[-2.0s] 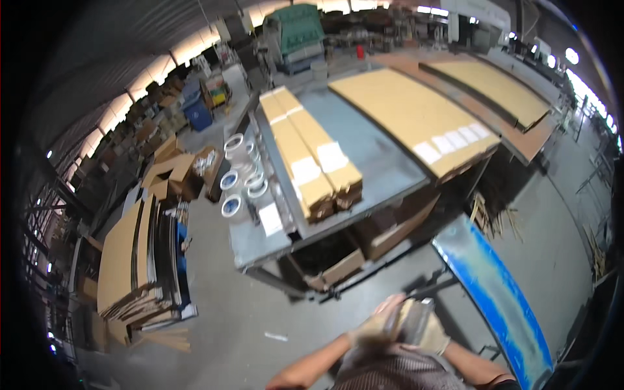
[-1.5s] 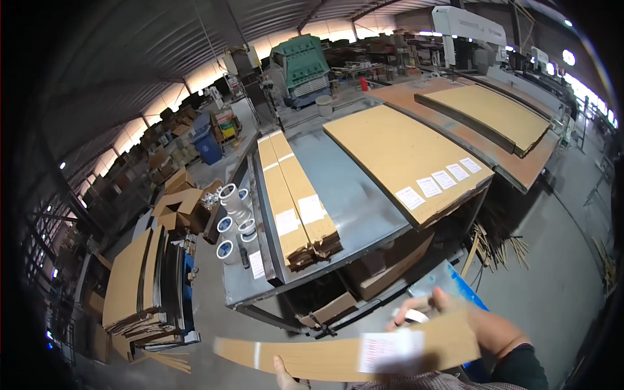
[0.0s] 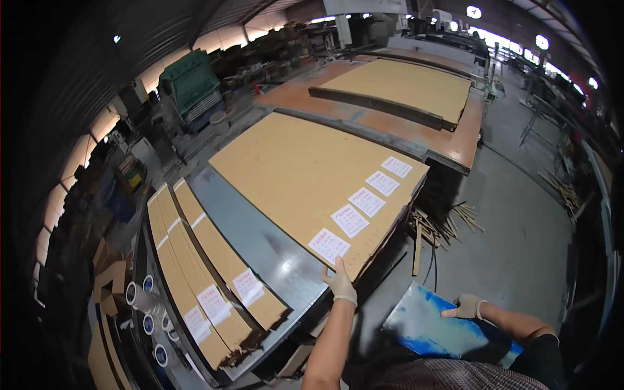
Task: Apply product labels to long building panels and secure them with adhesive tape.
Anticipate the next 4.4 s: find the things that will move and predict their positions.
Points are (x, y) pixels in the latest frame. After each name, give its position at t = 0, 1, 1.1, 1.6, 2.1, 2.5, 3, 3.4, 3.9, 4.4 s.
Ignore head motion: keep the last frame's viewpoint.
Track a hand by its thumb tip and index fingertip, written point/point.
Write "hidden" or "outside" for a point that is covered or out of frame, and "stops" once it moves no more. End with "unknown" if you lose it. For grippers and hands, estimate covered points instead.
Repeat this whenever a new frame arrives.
bundle of long tan panels with label: (268, 207) (302, 229) (297, 233) (292, 227) (294, 232) (366, 278) (372, 278) (364, 270) (373, 274) (439, 318)
roll of white adhesive tape: hidden hidden hidden (383, 284) (400, 266) (411, 254) (405, 268) (405, 269) (405, 269) hidden
left hand: (342, 261)/(327, 269) (371, 302)/(372, 298) (373, 303)/(382, 296) (388, 297)/(384, 296) (371, 293)/(362, 292) (380, 303)/(375, 300) (375, 308)/(382, 307) (378, 316)/(379, 312) (399, 291)/(380, 275) (381, 301)/(377, 299)
right hand: (443, 316)/(455, 311) (391, 286)/(384, 284) (386, 283)/(381, 278) (384, 289)/(371, 273) (396, 276)/(395, 276) (408, 279)/(395, 273) (396, 278)/(392, 278) (382, 301)/(382, 290) (395, 273)/(394, 269) (411, 277)/(406, 276)

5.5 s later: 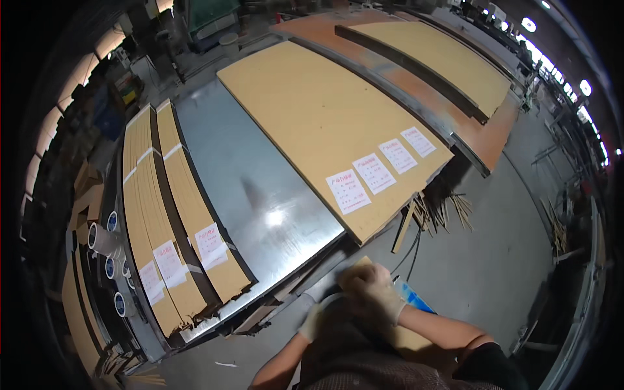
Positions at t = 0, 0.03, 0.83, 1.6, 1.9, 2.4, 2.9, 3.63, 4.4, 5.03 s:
bundle of long tan panels with label: (414, 336) (416, 339) (430, 360) outside outside outside (140, 308) (155, 182) (178, 173) (178, 173)
bundle of long tan panels with label: (288, 134) (288, 134) (288, 134) (288, 134) (288, 134) (288, 134) (288, 134) (288, 134) (297, 171) (304, 170)
roll of white adhesive tape: (327, 297) (325, 302) (357, 324) hidden hidden outside (326, 338) (356, 264) (391, 256) (415, 249)
left hand: (336, 301)/(343, 295) (328, 303)/(335, 296) (414, 343)/(417, 317) outside outside outside/(287, 388) (180, 304)/(157, 289) (218, 217)/(201, 191) (362, 254)/(344, 262) (364, 292)/(366, 303)
right hand: (357, 295)/(356, 283) (355, 299)/(355, 288) (419, 272)/(416, 270) outside outside outside (327, 371)/(306, 335) (343, 282)/(343, 258) (434, 302)/(440, 290) (417, 256)/(401, 248)

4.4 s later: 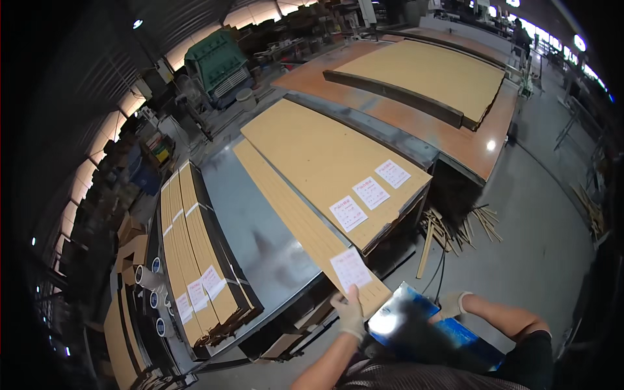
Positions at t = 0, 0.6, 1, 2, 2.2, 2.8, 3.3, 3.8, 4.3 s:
bundle of long tan panels with label: (297, 216) (296, 217) (304, 221) (313, 224) (366, 284) (377, 283) (367, 280) (355, 280) (432, 344)
roll of white adhesive tape: (367, 281) (393, 273) (328, 318) (398, 281) (413, 271) (368, 298) (339, 313) (375, 295) (409, 275)
left hand: (353, 281)/(343, 289) (346, 313)/(349, 322) (366, 301)/(377, 292) (362, 296)/(360, 299) (367, 312)/(371, 312) (372, 303)/(374, 305) (349, 315)/(356, 309) (376, 294)/(364, 277) (368, 304)/(364, 316)
right hand: (430, 323)/(442, 311) (392, 280)/(381, 273) (378, 285)/(375, 277) (394, 284)/(392, 284) (413, 294)/(409, 293) (394, 284)/(387, 285) (366, 303)/(365, 292) (386, 279)/(387, 277) (407, 290)/(408, 286)

